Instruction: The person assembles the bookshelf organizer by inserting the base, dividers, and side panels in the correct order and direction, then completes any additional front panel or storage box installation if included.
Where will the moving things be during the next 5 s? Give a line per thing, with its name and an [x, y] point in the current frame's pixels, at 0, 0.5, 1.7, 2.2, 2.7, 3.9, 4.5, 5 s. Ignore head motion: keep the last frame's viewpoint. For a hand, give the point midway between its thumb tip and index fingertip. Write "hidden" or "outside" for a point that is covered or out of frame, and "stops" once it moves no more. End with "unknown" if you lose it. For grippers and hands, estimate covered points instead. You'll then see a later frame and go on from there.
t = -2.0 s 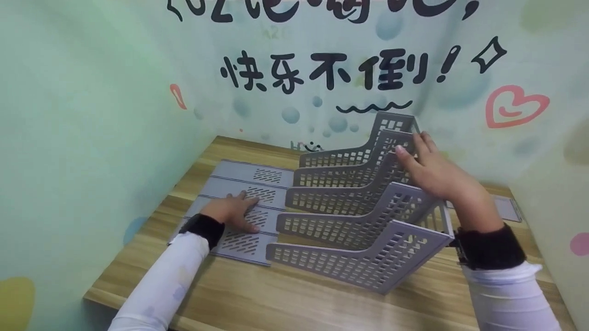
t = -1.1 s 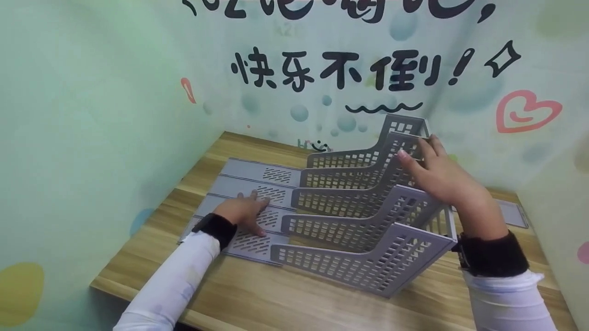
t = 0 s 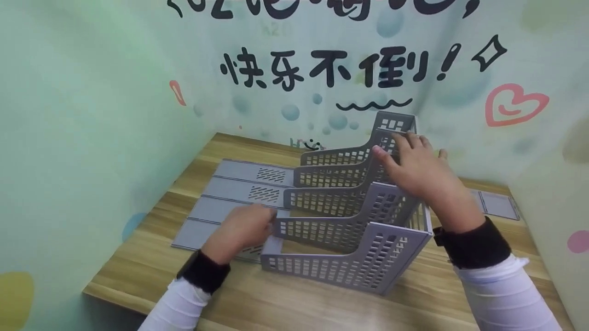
gray perforated divider rack: [364, 208] [367, 210] [364, 205] [354, 205] [360, 206] [344, 209] [354, 205] [354, 204]
left hand: [272, 224] [276, 216] [267, 215] [273, 202] [304, 158] [283, 186] [278, 246] [283, 248]
right hand: [382, 133] [387, 136] [383, 135] [384, 135] [392, 149] [366, 142] [374, 137] [375, 137]

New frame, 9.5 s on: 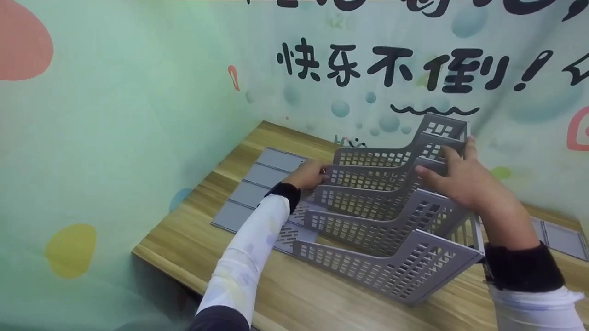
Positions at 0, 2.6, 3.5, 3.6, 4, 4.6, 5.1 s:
gray perforated divider rack: [398, 213] hidden hidden [393, 216] [398, 217] [346, 210] [367, 217]
wide gray vented back panel: [265, 186] [284, 200] [340, 231] [339, 232] [339, 226] [297, 173] [323, 186]
narrow gray front panel strip: [556, 237] [556, 237] [556, 237] [556, 237] [556, 237] [556, 237] [549, 218]
left hand: [330, 170] [250, 171] [299, 199] [300, 198] [306, 183] [308, 118] [362, 113]

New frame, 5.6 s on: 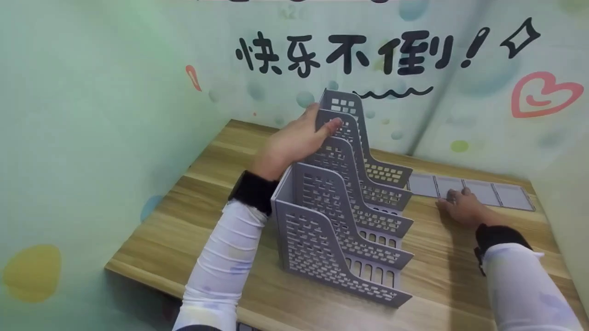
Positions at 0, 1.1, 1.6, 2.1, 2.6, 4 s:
narrow gray front panel strip: [467, 191] [463, 211] [464, 217] [465, 223] [472, 254] [459, 204]
left hand: [326, 102] [336, 81] [339, 94] [334, 130] [331, 132] unknown
right hand: [442, 187] [457, 214] unknown

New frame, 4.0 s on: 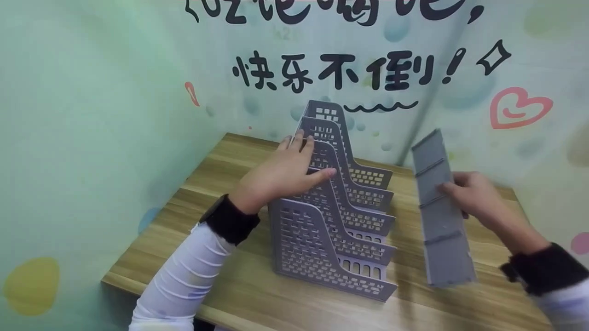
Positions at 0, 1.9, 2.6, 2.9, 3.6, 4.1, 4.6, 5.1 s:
narrow gray front panel strip: [440, 208] hidden [411, 216] [413, 212] [412, 216] [410, 215] stops

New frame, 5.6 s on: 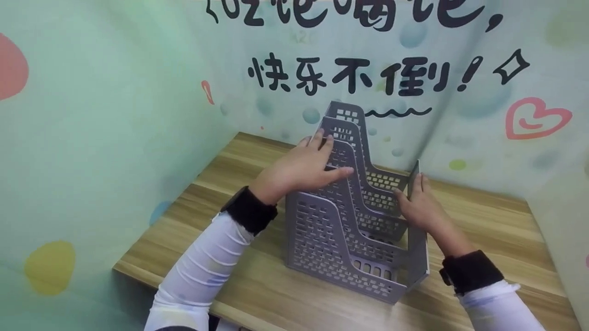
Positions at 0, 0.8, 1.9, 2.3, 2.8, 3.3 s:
gray perforated divider rack: [346, 204] [345, 207] [367, 206] [385, 208] [387, 205] hidden
wide gray vented back panel: hidden hidden [365, 160] [386, 166] [391, 163] hidden
narrow gray front panel strip: [418, 226] [410, 238] [372, 272] [374, 285] [369, 277] hidden
left hand: [339, 145] [338, 146] [350, 164] [347, 229] [347, 223] unknown
right hand: [407, 173] [397, 184] [401, 243] [395, 246] [395, 236] unknown

